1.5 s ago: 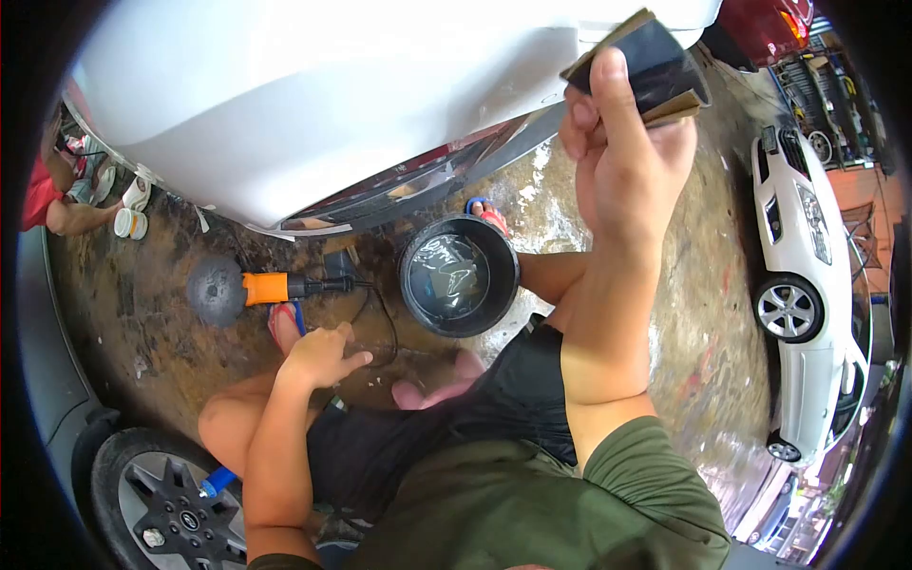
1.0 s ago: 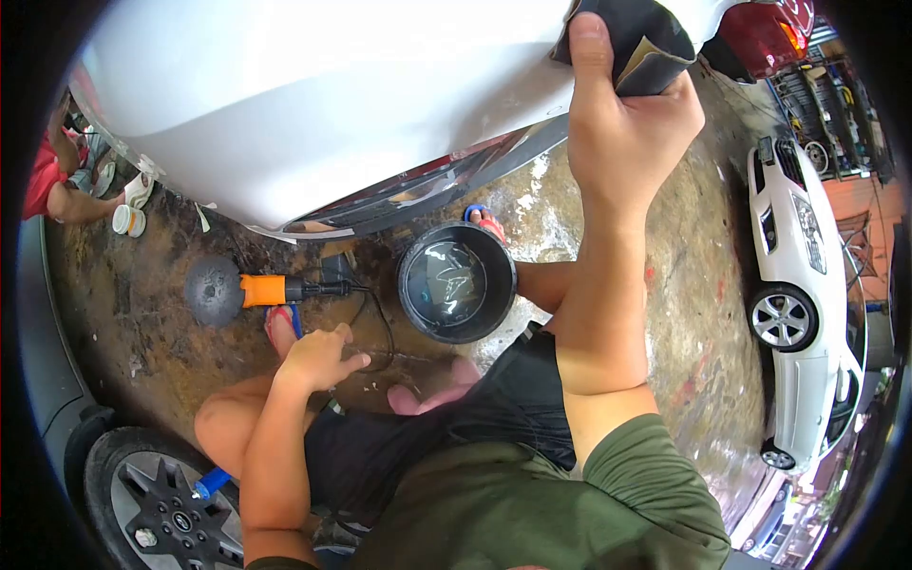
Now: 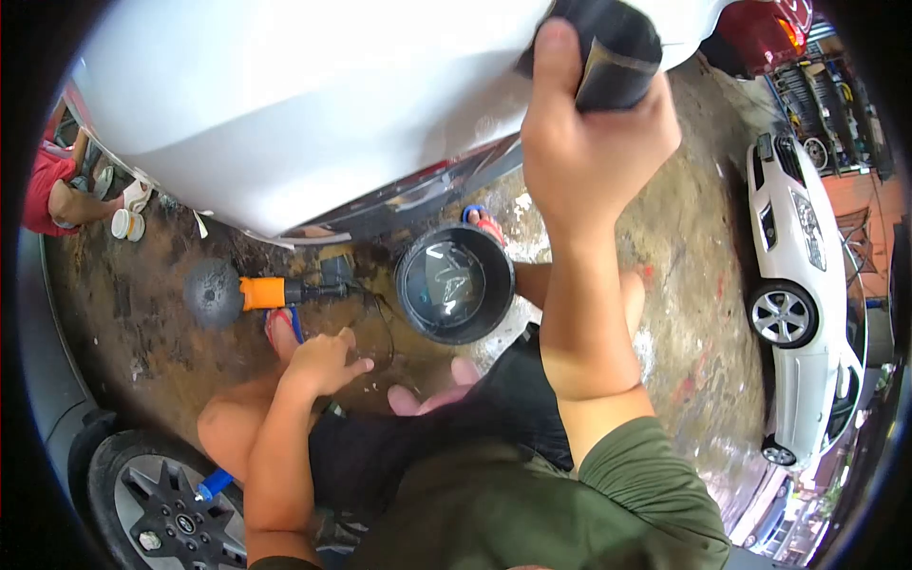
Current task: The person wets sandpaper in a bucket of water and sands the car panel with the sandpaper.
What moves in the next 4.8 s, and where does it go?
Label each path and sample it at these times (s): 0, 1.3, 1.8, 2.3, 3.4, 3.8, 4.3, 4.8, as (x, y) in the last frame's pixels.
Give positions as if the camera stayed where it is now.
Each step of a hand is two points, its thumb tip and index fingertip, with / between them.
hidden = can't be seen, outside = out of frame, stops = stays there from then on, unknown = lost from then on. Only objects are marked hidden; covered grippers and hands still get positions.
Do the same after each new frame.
folded black sandpaper: (601, 51) (571, 41) (576, 44) (598, 41) (543, 44) (678, 107) (646, 72) (664, 90)
right hand: (573, 18)/(586, 27) (513, 19)/(537, 14) (530, 23)/(545, 31) (548, 22)/(567, 36) (541, 35)/(558, 51) (652, 92)/(637, 102) (606, 31)/(609, 25) (623, 48)/(621, 34)

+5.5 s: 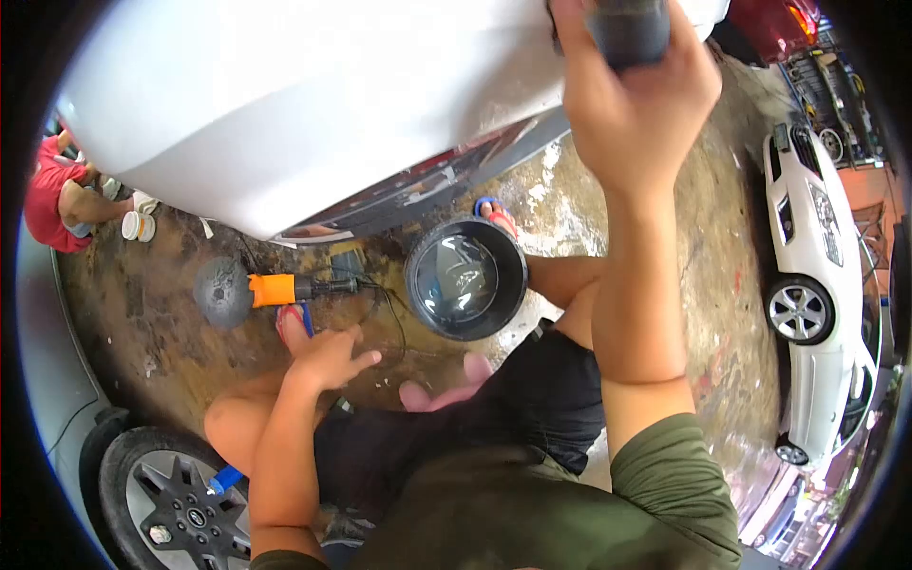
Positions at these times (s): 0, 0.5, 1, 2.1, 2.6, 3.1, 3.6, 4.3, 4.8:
folded black sandpaper: (624, 28) (650, 166) (683, 186) (695, 85) (657, 96) (641, 86) (647, 56) (599, 45) (563, 52)
left hand: (375, 350)/(352, 337) (635, 49)/outside (629, 312)/(691, 258) (487, 436)/(449, 431) (483, 440)/(457, 415) (478, 435)/(459, 403) (482, 433)/(457, 406) (482, 430)/(457, 403) (483, 429)/(472, 391)
right hand: outside/(596, 6) (625, 156)/(627, 148) (680, 176)/(666, 181) (664, 50)/(641, 67) (630, 79)/(615, 72) (591, 51)/(581, 79) outside/(564, 32) (522, 3)/(519, 18) (504, 11)/(496, 33)

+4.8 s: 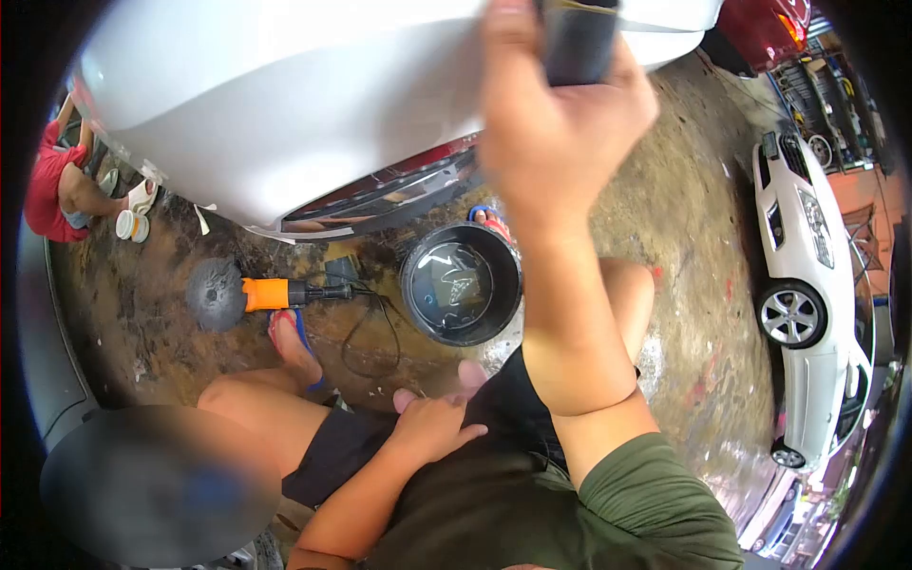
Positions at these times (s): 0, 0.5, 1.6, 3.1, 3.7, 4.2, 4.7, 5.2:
folded black sandpaper: (576, 38) (580, 43) (568, 42) (675, 84) (627, 29) (678, 113) (644, 192) (643, 191)
left hand: (483, 429)/(471, 392) (485, 431)/(460, 402) (481, 427)/(472, 387) (483, 424)/(457, 398) (482, 423)/(470, 390) (490, 412)/(474, 370) (690, 49)/outside (581, 318)/(611, 261)
right hand: (527, 1)/(518, 20) (524, 10)/(511, 34) (515, 19)/(513, 36) (633, 43)/(623, 59) outside/(579, 23) (641, 80)/(632, 93) (629, 177)/(623, 191) (648, 185)/(640, 183)

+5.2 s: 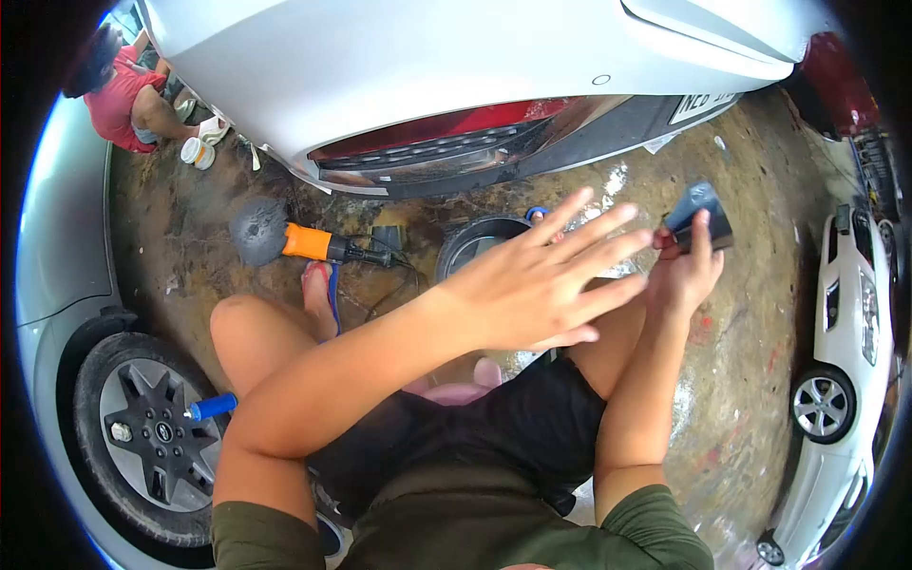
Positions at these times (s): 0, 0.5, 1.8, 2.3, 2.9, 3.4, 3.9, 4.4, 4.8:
folded black sandpaper: (698, 217) (636, 182) (701, 40) (750, 41) (727, 38) (717, 31) (696, 29) (787, 94) (490, 268)
left hand: (593, 339)/(640, 282) (317, 315)/(284, 304) (311, 336)/(287, 310) (310, 336)/(284, 313) (308, 338)/(281, 312) (308, 343)/(286, 312) (308, 341)/(285, 309) (317, 325)/(283, 307) (305, 331)/(279, 325)
right hand: (704, 211)/(698, 208) (616, 179)/(621, 165) outside outside outside outside outside (726, 30)/(732, 19) (509, 257)/(539, 215)

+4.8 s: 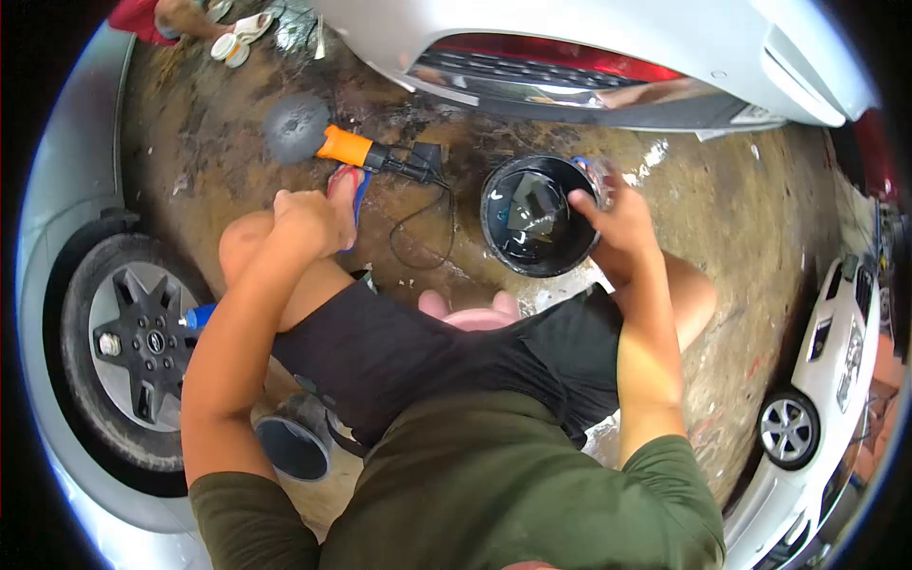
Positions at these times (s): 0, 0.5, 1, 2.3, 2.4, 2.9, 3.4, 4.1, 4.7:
gray sandpaper with yellow backing: hidden hidden (539, 208) (559, 198) (570, 212) (541, 212) (532, 209) (555, 211) (515, 220)
left hand: (351, 230)/(319, 222) (303, 321)/(278, 320) (269, 314)/(256, 314) (389, 276)/(374, 260) (468, 255)/(453, 238) (534, 209)/(532, 210) (528, 205)/(524, 205) (525, 190)/(529, 187) (311, 390)/(285, 381)
right hand: (578, 193)/(607, 164) (596, 255)/(616, 250) (549, 217)/(548, 216) (564, 191)/(566, 207) (569, 199)/(575, 213) (537, 234)/(553, 239) (539, 223)/(545, 211) (587, 209)/(582, 209) (525, 226)/(528, 227)

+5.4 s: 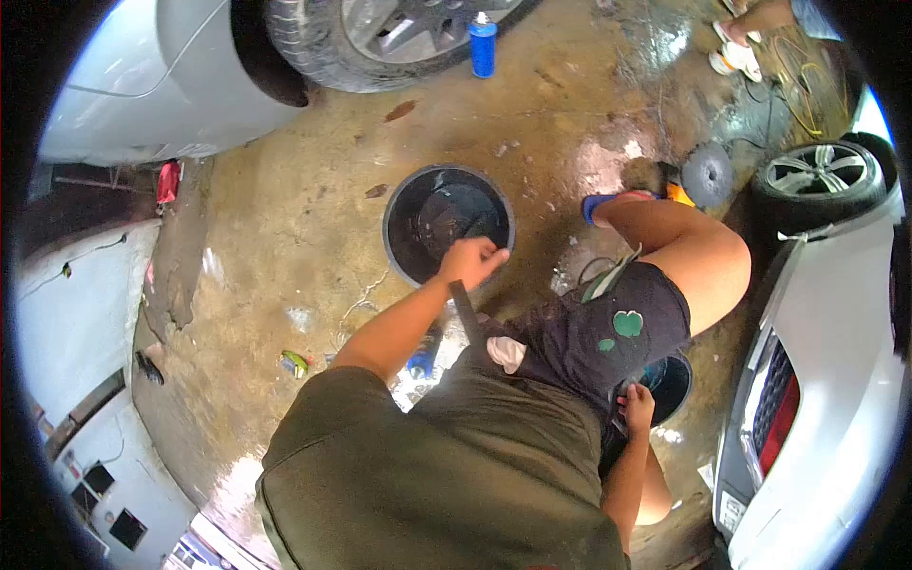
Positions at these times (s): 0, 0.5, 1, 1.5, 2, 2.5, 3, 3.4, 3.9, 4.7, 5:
gray sandpaper with yellow backing: (646, 379) (644, 386) (651, 379) (652, 379) (652, 377) (654, 377) (655, 376) (660, 376) (691, 441) (678, 468) (674, 475)
gray sandpaper with yellow 2000-grit backing: (443, 228) (454, 217) (474, 215) (474, 213) (462, 212) (458, 193) (443, 216) (455, 193) (740, 390) (698, 472) (700, 483)
dark gray plastic bucket: (447, 225) (472, 237) (472, 237) (472, 237) (472, 237) (472, 237) (472, 237) (472, 237) hidden hidden hidden
left hand: (505, 256)/(492, 252) (489, 233)/(473, 221) (474, 210)/(478, 208) (479, 214)/(480, 208) (482, 214)/(467, 200) (466, 167)/(463, 185) (445, 213)/(438, 204) (452, 189)/(457, 177) (735, 383)/(747, 359) (708, 462)/(712, 451) (702, 469)/(702, 461)
right hand: (632, 384)/(631, 383) (625, 393)/(624, 391) (630, 383)/(629, 381) (631, 382)/(628, 382) (635, 380)/(631, 377) (635, 379)/(631, 376) (637, 376)/(632, 374) (640, 376)/(639, 373) (698, 461)/(716, 409) (674, 466)/(678, 463) (687, 474)/(693, 466)

